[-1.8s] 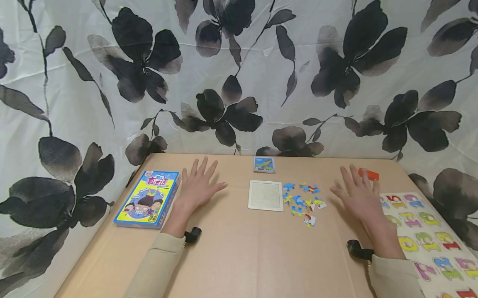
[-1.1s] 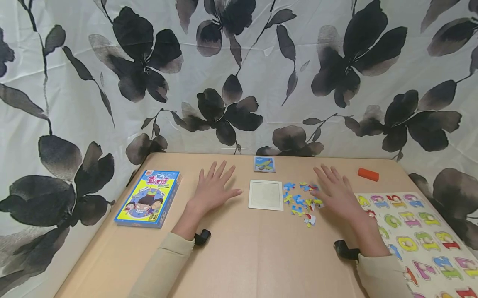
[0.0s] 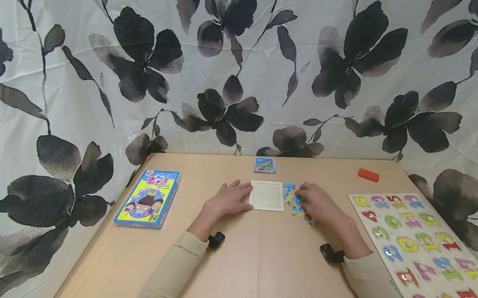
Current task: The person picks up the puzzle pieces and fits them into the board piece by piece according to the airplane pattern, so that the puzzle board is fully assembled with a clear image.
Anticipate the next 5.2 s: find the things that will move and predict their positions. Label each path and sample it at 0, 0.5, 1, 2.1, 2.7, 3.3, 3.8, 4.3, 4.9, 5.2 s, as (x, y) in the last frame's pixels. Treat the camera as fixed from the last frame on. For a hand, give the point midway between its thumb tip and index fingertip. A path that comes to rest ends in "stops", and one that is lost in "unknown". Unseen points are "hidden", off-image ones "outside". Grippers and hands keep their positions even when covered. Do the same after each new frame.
blue sky corner puzzle piece: (297, 199) (297, 200) (299, 198) (266, 190) (263, 189) (257, 187) stops
right hand: (298, 201) (298, 202) (297, 199) (266, 185) (266, 189) (259, 188) (259, 187) (277, 182) (289, 188) (290, 189)

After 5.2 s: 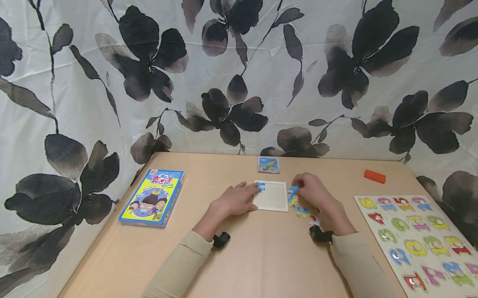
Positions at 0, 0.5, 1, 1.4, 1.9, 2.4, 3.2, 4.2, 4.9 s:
blue sky edge puzzle piece: (294, 189) (282, 187) (269, 186) stops
blue and orange corner puzzle piece: (319, 190) (319, 190) (319, 190) (319, 190) (319, 190) (319, 190) (316, 186) (317, 183) (293, 184)
right hand: (294, 190) (283, 187) (272, 184) (271, 184) (272, 185) (273, 185) (314, 183) (319, 183) (294, 181)

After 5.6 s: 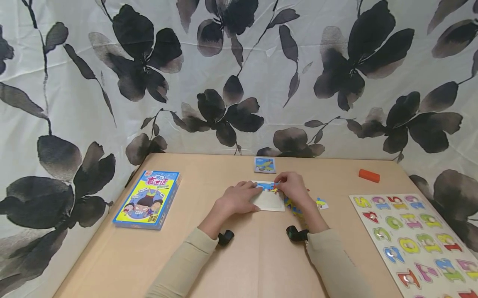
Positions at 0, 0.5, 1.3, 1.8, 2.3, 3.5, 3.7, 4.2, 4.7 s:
right hand: (274, 185) (274, 186) (275, 192) (275, 192) (285, 187) (306, 192) (309, 194) (300, 210) (297, 213)

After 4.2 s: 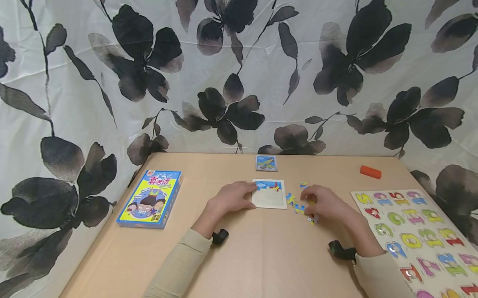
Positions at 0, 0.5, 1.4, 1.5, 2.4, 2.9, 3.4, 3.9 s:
blue and yellow edge puzzle piece: (300, 209) (299, 207) (267, 195) (265, 195) (260, 193) stops
right hand: (302, 207) (299, 209) (267, 193) (265, 193) (261, 191) (263, 195) (262, 195) (271, 191)

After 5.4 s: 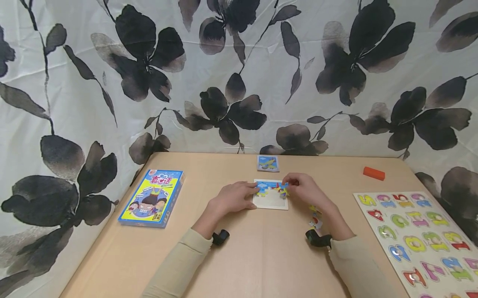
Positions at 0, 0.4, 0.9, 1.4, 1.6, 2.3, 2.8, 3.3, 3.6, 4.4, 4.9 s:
yellow airplane body puzzle piece: (282, 191) (272, 194) stops
blue puzzle piece with yellow tab: (307, 187) (307, 187) (307, 187) (307, 187) (307, 187) (307, 187) (307, 187) (306, 187) (305, 187) (300, 186) (287, 187)
right hand: (284, 187) (270, 187) (270, 188) (269, 190) (269, 189) (270, 193) (272, 193) (295, 180) (307, 184) (302, 183) (290, 181)

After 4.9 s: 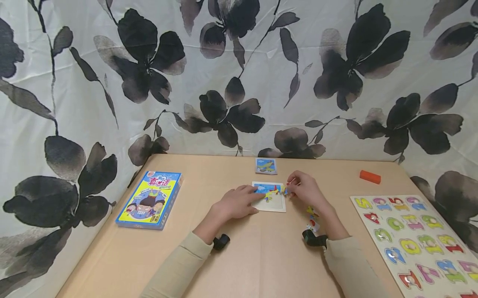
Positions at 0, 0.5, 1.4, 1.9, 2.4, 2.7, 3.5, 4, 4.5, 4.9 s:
white and red puzzle piece: (313, 224) (313, 224) (313, 224) (313, 224) (313, 224) (313, 224) (313, 226) (305, 224) (288, 209) (285, 209)
right hand: (288, 185) (277, 193) (277, 197) (277, 197) (279, 197) (291, 202) (312, 230) (308, 227) (287, 211) (284, 207)

